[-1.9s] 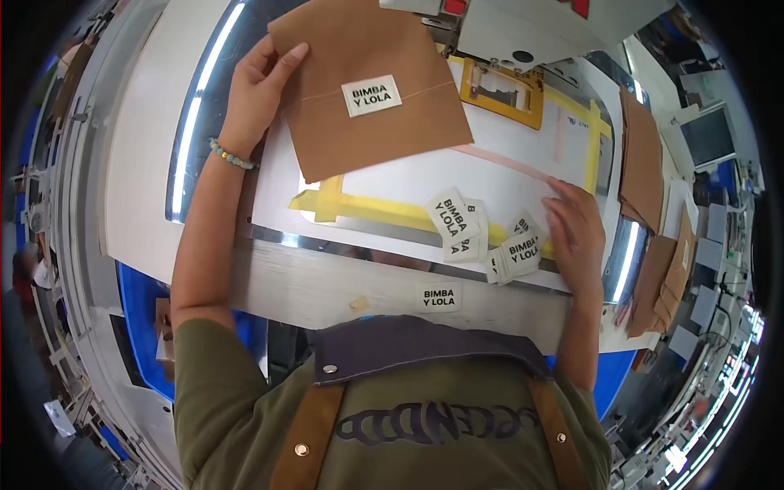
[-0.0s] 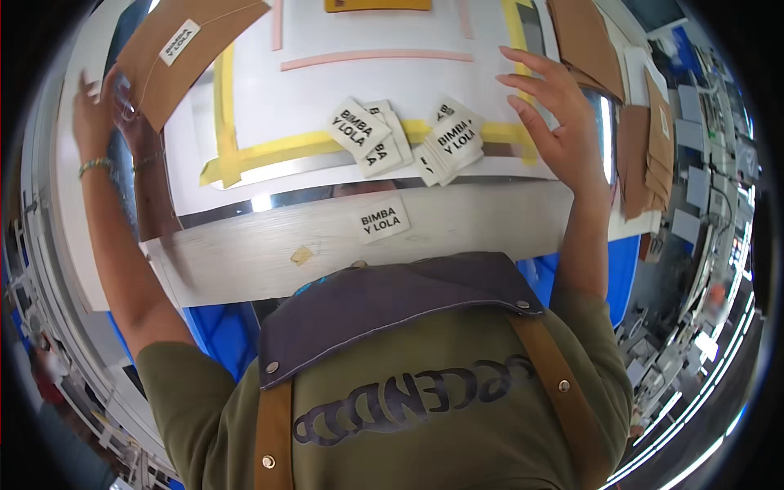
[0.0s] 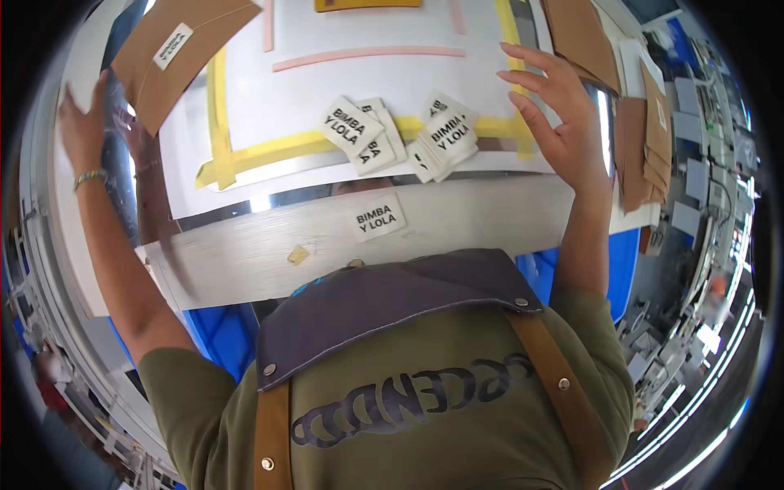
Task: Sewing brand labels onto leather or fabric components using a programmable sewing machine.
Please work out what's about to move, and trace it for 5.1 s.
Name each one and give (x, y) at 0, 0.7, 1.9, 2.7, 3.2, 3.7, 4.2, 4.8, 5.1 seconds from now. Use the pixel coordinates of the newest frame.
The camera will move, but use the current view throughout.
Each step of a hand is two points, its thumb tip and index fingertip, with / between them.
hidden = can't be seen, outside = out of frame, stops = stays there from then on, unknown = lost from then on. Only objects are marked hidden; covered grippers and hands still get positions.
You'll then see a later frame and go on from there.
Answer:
brown fabric panel: (581, 39) (581, 39) (576, 15) (488, 4) (370, 13) (365, 13) (369, 15) (366, 17) (370, 6)
white BIMBA Y LOLA label: (377, 218) (384, 219) (410, 76) (417, 87) stops
left hand: (94, 91)/(68, 92) (358, 244)/(388, 227) (378, 132)/(409, 84) (416, 45)/(439, 14) (288, 53)/(303, 28) (291, 93)/(304, 39) (290, 99)/(300, 49) (287, 93)/(294, 47) (287, 90)/(297, 45)
right hand: (511, 100)/(500, 79) (447, 146)/(453, 107) (582, 55)/(576, 49) (443, 57)/(430, 49) (459, 68)/(456, 31) (453, 82)/(451, 31) (466, 75)/(463, 32) (460, 84)/(449, 45) (476, 75)/(474, 44)

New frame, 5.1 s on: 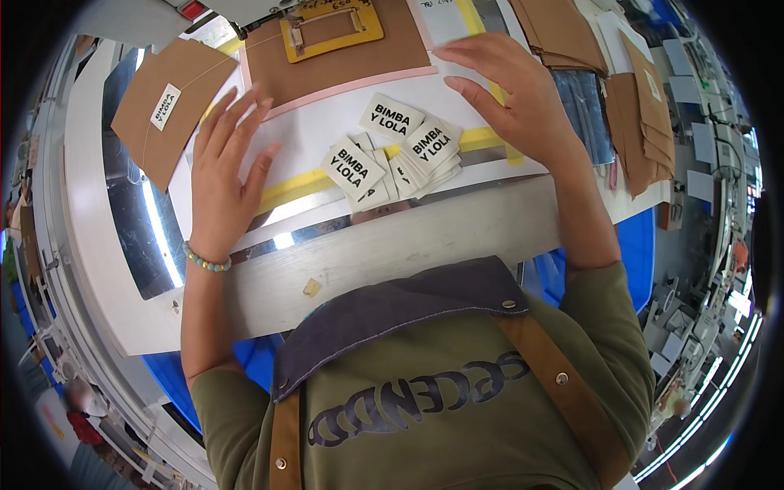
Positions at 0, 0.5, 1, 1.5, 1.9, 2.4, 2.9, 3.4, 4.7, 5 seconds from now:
white BIMBA Y LOLA label: (392, 119) (330, 112) (307, 117) (297, 127) stops
stack of labelled brown panels: (641, 122) (641, 122) (641, 122) (641, 122) (617, 138) (620, 120) (636, 165) (638, 160) (581, 131) (579, 129)
brown fabric panel with label and loose thread: (650, 88) (650, 88) (650, 88) hidden hidden hidden (658, 125) (655, 124) (576, 97) (575, 94)
left hand: (275, 145)/(274, 101) (294, 130)/(302, 98) (282, 105)/(289, 100) (263, 91)/(268, 70) (346, 74)/(355, 50) (449, 69)/(458, 57) (613, 107)/(592, 100) (631, 123)/(620, 98) (561, 85)/(562, 65) (570, 81)/(564, 62)
right hand: (448, 96)/(440, 64) (362, 113)/(370, 109) (415, 138)/(411, 111) (685, 191)/(673, 181) (675, 161)/(658, 154) (672, 136)/(663, 127) (630, 184)/(622, 168) (658, 195)/(649, 174) (630, 126)/(631, 107) (630, 124)/(631, 105)

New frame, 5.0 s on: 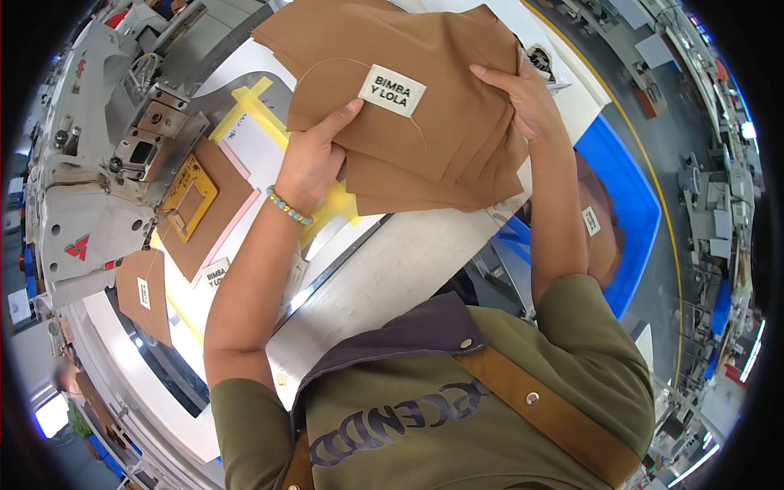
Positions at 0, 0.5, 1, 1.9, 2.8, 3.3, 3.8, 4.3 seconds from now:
stack of labelled brown panels: (423, 122) (426, 123) (423, 119) (520, 82) (485, 102) (485, 98) (485, 97) (629, 167)
brown fabric panel with label and loose thread: (392, 94) (390, 96) (390, 94) (417, 26) (301, 153) (305, 155) (304, 154) (291, 148)

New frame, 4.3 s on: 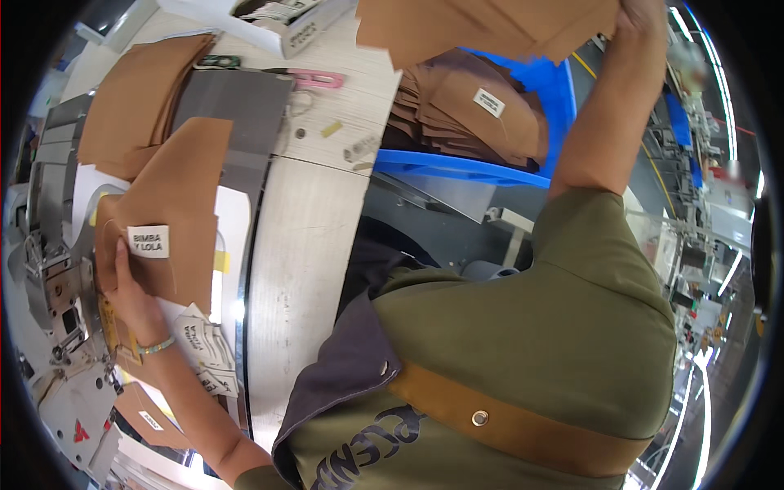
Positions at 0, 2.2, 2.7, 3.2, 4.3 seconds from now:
brown fabric panel with label and loose thread: (169, 220) outside (413, 474) hidden hidden
left hand: (121, 243)/(113, 231) outside outside (215, 447)/(194, 436) (188, 372)/(163, 358)

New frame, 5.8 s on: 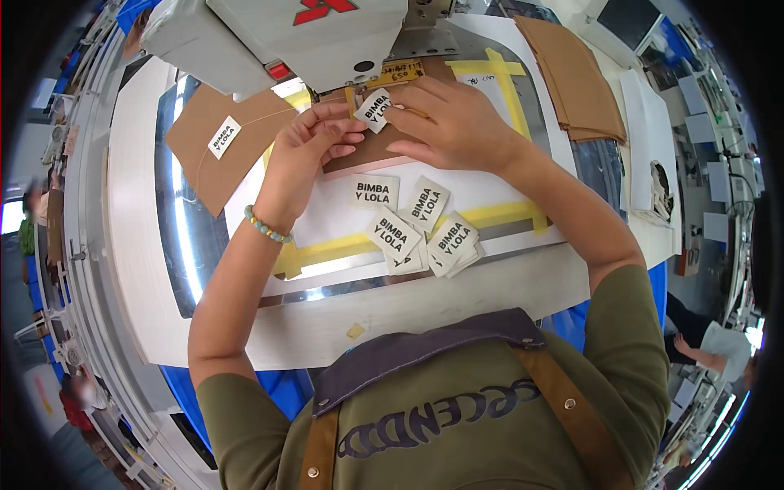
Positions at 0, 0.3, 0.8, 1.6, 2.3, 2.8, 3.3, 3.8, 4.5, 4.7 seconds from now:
white BIMBA Y LOLA label: (375, 110) (371, 109) (385, 104) (383, 105) (373, 108) (380, 108) (376, 106) (373, 107) (374, 97) (382, 92)
left hand: (338, 120)/(348, 107) (338, 134)/(342, 117) (373, 161)/(374, 116) (369, 151)/(374, 115) (358, 151)/(365, 116) (349, 147)/(354, 116) (336, 145)/(338, 112) (336, 145)/(340, 111) (323, 155)/(328, 123) (308, 152)/(317, 121)
right hand: (405, 128)/(399, 121) (404, 120)/(389, 110) (417, 130)/(404, 112) (412, 114)/(392, 102) (419, 116)/(382, 110) (413, 118)/(377, 113) (412, 119)/(377, 113) (407, 121)/(376, 115) (408, 111)/(377, 102) (424, 106)/(396, 90)

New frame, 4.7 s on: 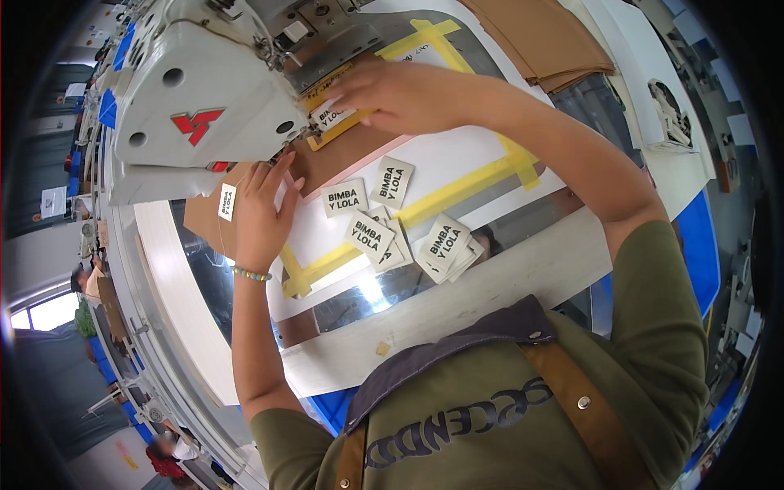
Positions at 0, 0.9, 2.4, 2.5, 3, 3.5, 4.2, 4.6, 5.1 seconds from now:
brown fabric panel: (341, 143) (341, 143) (341, 143) (341, 143) (341, 143) (374, 144) (285, 191) (299, 182) (290, 187)
white BIMBA Y LOLA label: (331, 113) (338, 126) (339, 129) (339, 129) (339, 129) (365, 126) (288, 189) (304, 178) (296, 179)
small stack of white labels: (447, 247) (447, 247) (447, 247) (447, 247) (447, 247) (447, 247) (446, 290) (445, 264) (455, 269)
left hand: (293, 186)/(290, 157) (337, 159)/(338, 130) (315, 168)/(305, 148) (306, 177)/(295, 153) (318, 194)/(302, 159) (321, 197)/(324, 187) (255, 226)/(236, 205) (269, 203)/(248, 192) (257, 205)/(244, 197)
right hand: (373, 110)/(344, 106) (445, 36)/(434, 27) (442, 61)/(429, 53) (430, 88)/(414, 81) (435, 113)/(418, 103) (461, 138)/(449, 124) (471, 290)/(450, 286) stops

